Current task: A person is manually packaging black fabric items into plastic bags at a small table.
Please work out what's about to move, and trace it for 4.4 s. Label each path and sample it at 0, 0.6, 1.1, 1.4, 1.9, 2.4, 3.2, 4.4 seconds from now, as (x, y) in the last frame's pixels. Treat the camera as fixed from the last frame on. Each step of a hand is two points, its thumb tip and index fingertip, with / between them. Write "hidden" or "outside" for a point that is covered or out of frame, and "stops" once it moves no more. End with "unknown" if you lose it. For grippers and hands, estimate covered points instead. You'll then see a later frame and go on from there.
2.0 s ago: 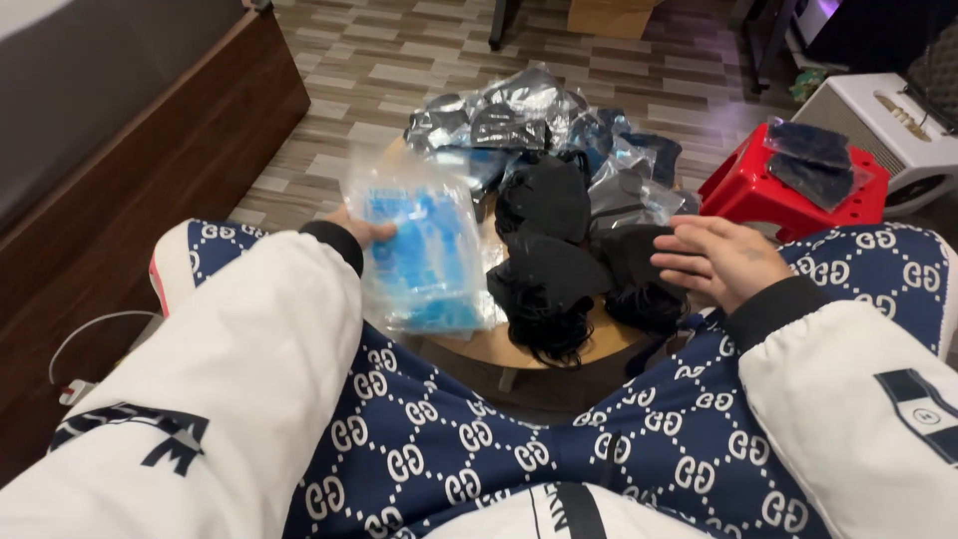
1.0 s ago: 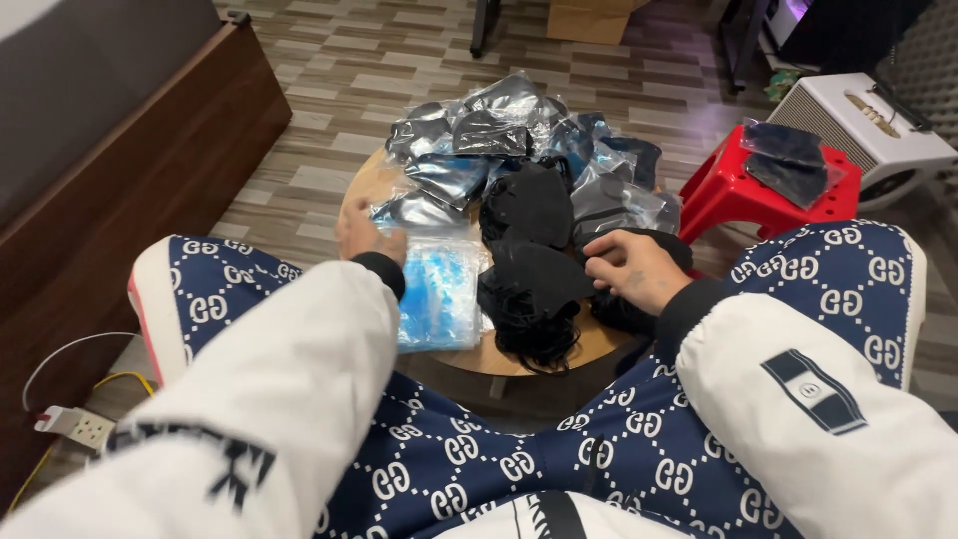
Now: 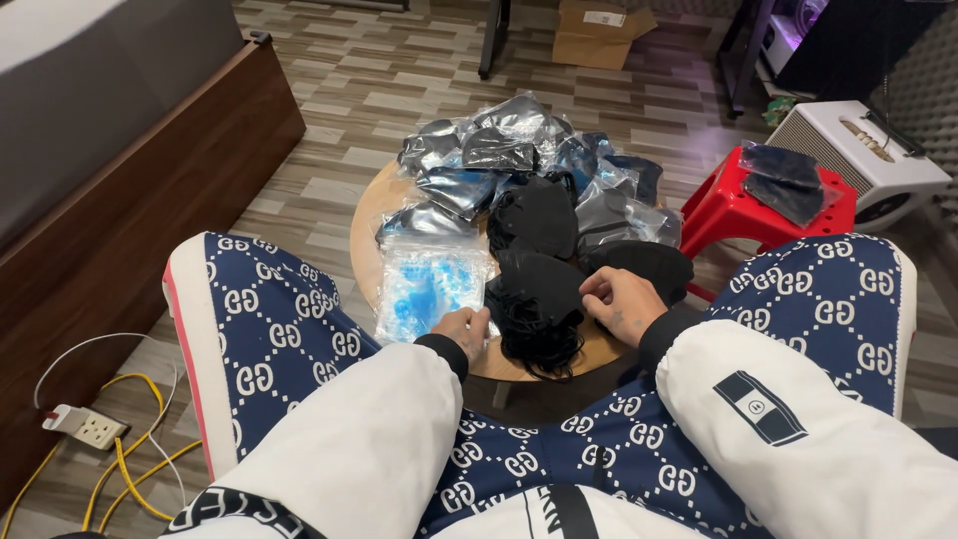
bunch of black fabric masks: (539, 287) (539, 287) (541, 289) (558, 282) (522, 327) (502, 330) (500, 331) (508, 327)
black fabric mask: hidden hidden hidden hidden hidden (538, 279) (535, 281) (526, 324)
left hand: (486, 306)/(480, 335) (496, 327)/(498, 340) (495, 325)/(498, 336) (504, 301)/(496, 308) (532, 311)/(516, 315) (496, 313)/(490, 324) (490, 315)/(488, 324) (517, 302)/(507, 310)
right hand: (586, 302)/(583, 292) (553, 316)/(552, 306) (581, 287)/(582, 270) (601, 273)/(599, 262) (541, 312)/(535, 303) (553, 301)/(547, 294) (561, 302)/(572, 278) (546, 303)/(551, 296)

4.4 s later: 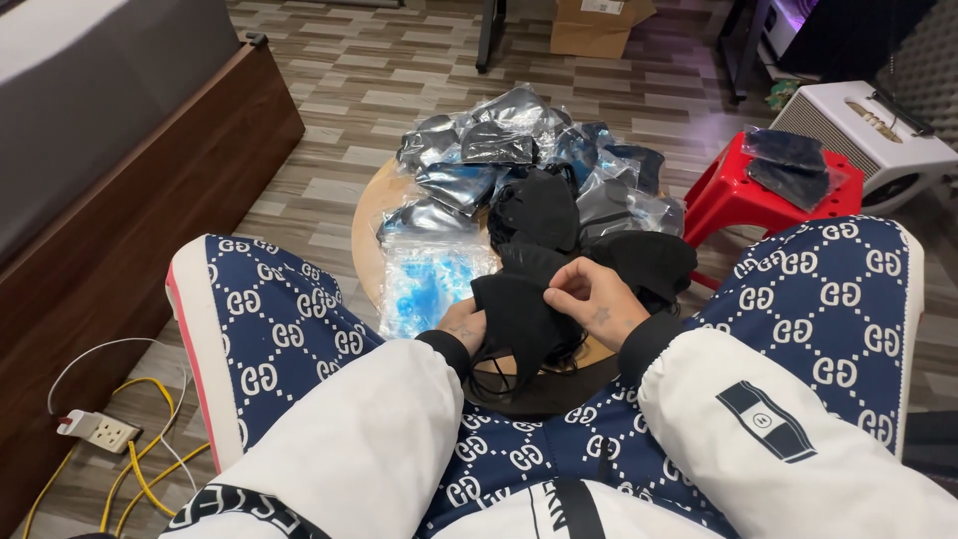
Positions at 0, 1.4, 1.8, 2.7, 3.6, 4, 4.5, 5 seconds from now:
bunch of black fabric masks: (509, 317) (525, 314) (496, 321) (498, 318) (484, 310) (488, 305) (516, 309) (522, 305)
black fabric mask: hidden hidden (542, 273) (542, 273) (558, 264) (524, 302) (529, 307) hidden
left hand: (517, 292)/(508, 301) (484, 255)/(512, 258) (482, 294)/(463, 312) (471, 290)/(455, 305) (460, 286)/(447, 302) (487, 278)/(475, 294) (483, 238)/(487, 288) (499, 252)/(508, 262)
right hand: (546, 293)/(551, 286) (545, 289)/(537, 305) (557, 302)/(553, 301) (559, 322)/(560, 304) (600, 260)/(606, 247) (564, 288)/(557, 283) (564, 306)/(560, 312) (554, 293)/(548, 305)

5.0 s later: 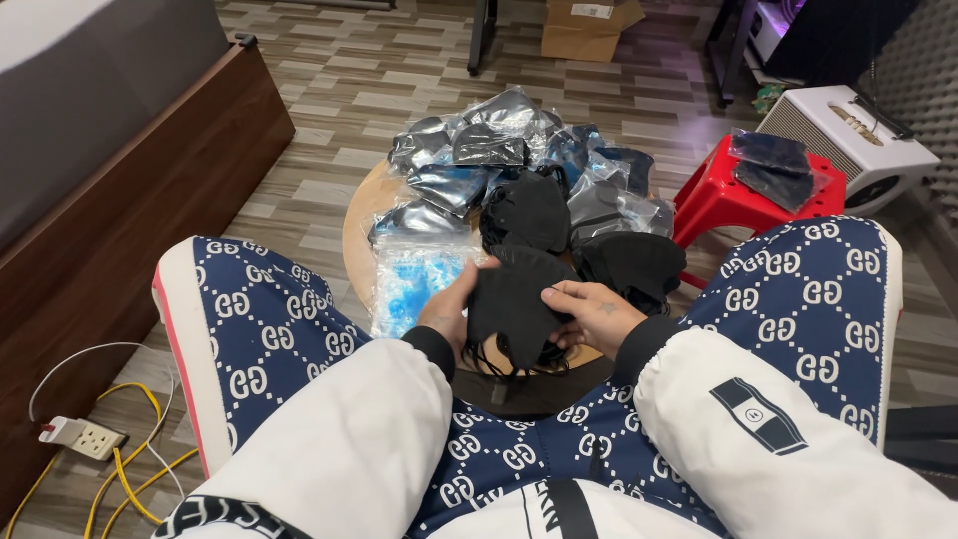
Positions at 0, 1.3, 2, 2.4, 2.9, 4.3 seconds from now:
bunch of black fabric masks: (513, 307) (489, 318) (489, 315) (479, 312) (492, 316) (516, 304)
black fabric mask: hidden (533, 272) (533, 272) (539, 283) (508, 314) hidden
left hand: (490, 254)/(499, 264) (461, 289)/(444, 305) (460, 291)/(447, 304) (444, 288)/(436, 300) (472, 274)/(469, 292) (474, 253)/(499, 255)
right hand: (545, 295)/(539, 307) (539, 304)/(546, 277) (552, 313)/(573, 278) (568, 279)/(570, 269) (527, 294)/(520, 287) (539, 289)/(528, 300)

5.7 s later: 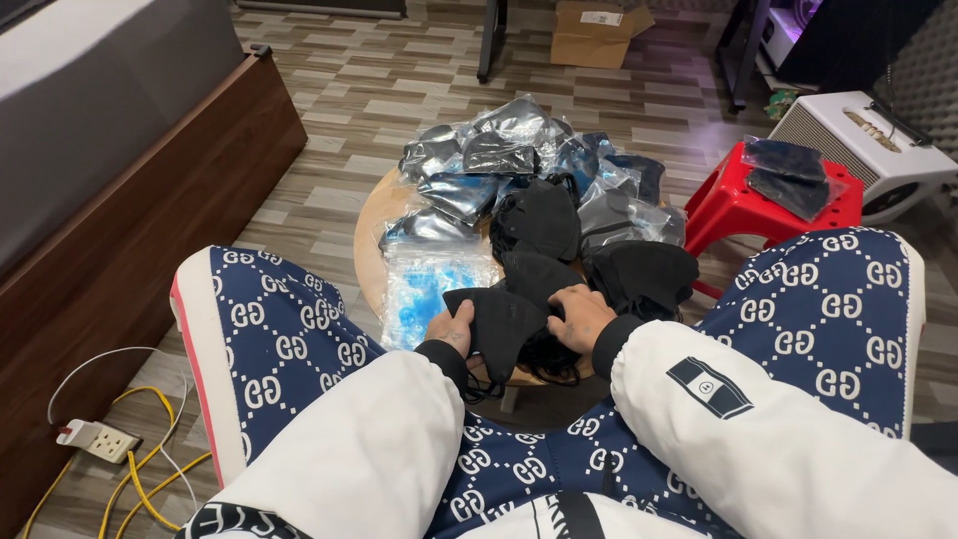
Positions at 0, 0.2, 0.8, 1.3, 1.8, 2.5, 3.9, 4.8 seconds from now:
bunch of black fabric masks: (498, 325) (499, 325) (491, 321) (482, 310) (513, 325) (525, 317) (502, 319) (502, 321)
black fabric mask: (539, 277) (539, 277) (542, 289) (568, 301) (529, 324) hidden hidden hidden
left hand: (471, 297)/(457, 309) (472, 298)/(458, 309) (466, 296)/(453, 308) (455, 287)/(448, 296) (501, 291)/(498, 296) (488, 271)/(502, 278) (472, 295)/(458, 307) (482, 294)/(468, 306)
right hand: (551, 320)/(552, 301) (551, 318)/(552, 303) (574, 283)/(573, 267) (595, 279)/(590, 265) (544, 300)/(550, 289) (547, 289)/(542, 302) (553, 315)/(556, 293) (564, 299)/(580, 273)

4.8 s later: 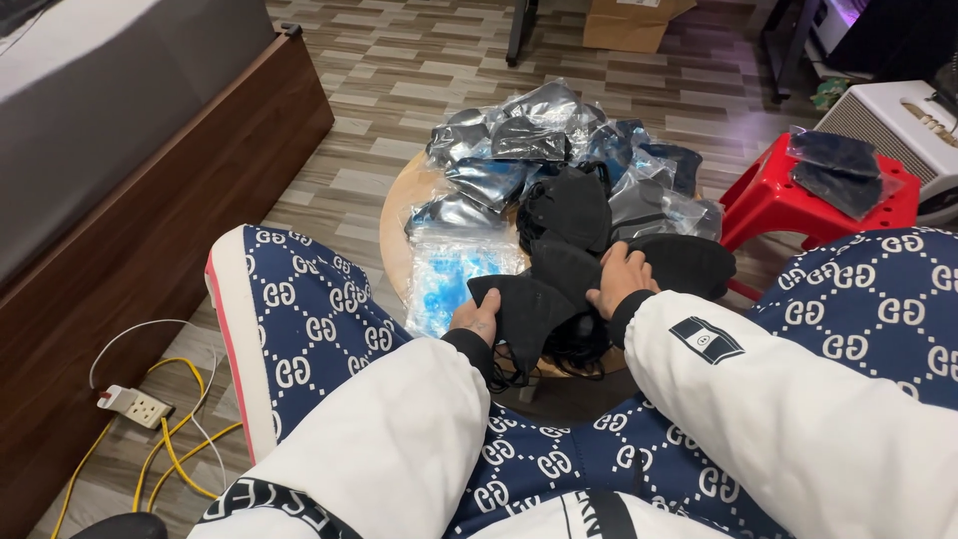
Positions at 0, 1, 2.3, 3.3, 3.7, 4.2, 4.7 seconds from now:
bunch of black fabric masks: (525, 313) (502, 300) (542, 309) (522, 311) stops
black fabric mask: (566, 268) (582, 259) (550, 306) hidden hidden hidden hidden
left hand: (507, 285)/(491, 296) (479, 280)/(466, 295) (516, 252)/(516, 277) (500, 287)/(481, 299) stops
right hand: (589, 293)/(608, 267) (623, 248)/(619, 244) (573, 285)/(565, 300) (576, 289)/(577, 284) (577, 311)/(579, 287) (583, 312)/(601, 269) (585, 282)/(615, 260)

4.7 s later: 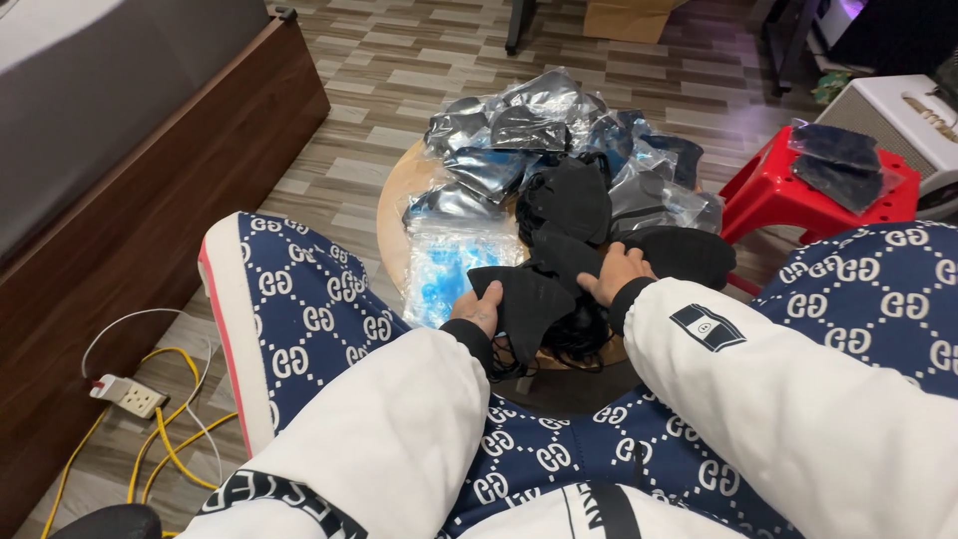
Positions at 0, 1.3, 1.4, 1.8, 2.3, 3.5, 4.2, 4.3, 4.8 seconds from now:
bunch of black fabric masks: (527, 304) (537, 300) (538, 300) (549, 308) (554, 302) (522, 300) (516, 297) stops
black fabric mask: (567, 259) (562, 307) (561, 306) (562, 310) hidden hidden hidden hidden hidden
left hand: (500, 280)/(486, 290) (529, 273)/(520, 280) (540, 270)/(525, 280) (542, 265)/(526, 284) (503, 241)/(528, 236) (497, 278)/(481, 288) (491, 275)/(470, 287) stops
right hand: (584, 277)/(615, 255) (590, 289)/(590, 281) (590, 291)/(594, 282) (588, 293)/(589, 302) (586, 281)/(575, 291) (578, 289)/(583, 271) (578, 300)/(577, 289) (576, 303)/(576, 292) (607, 263)/(610, 245)

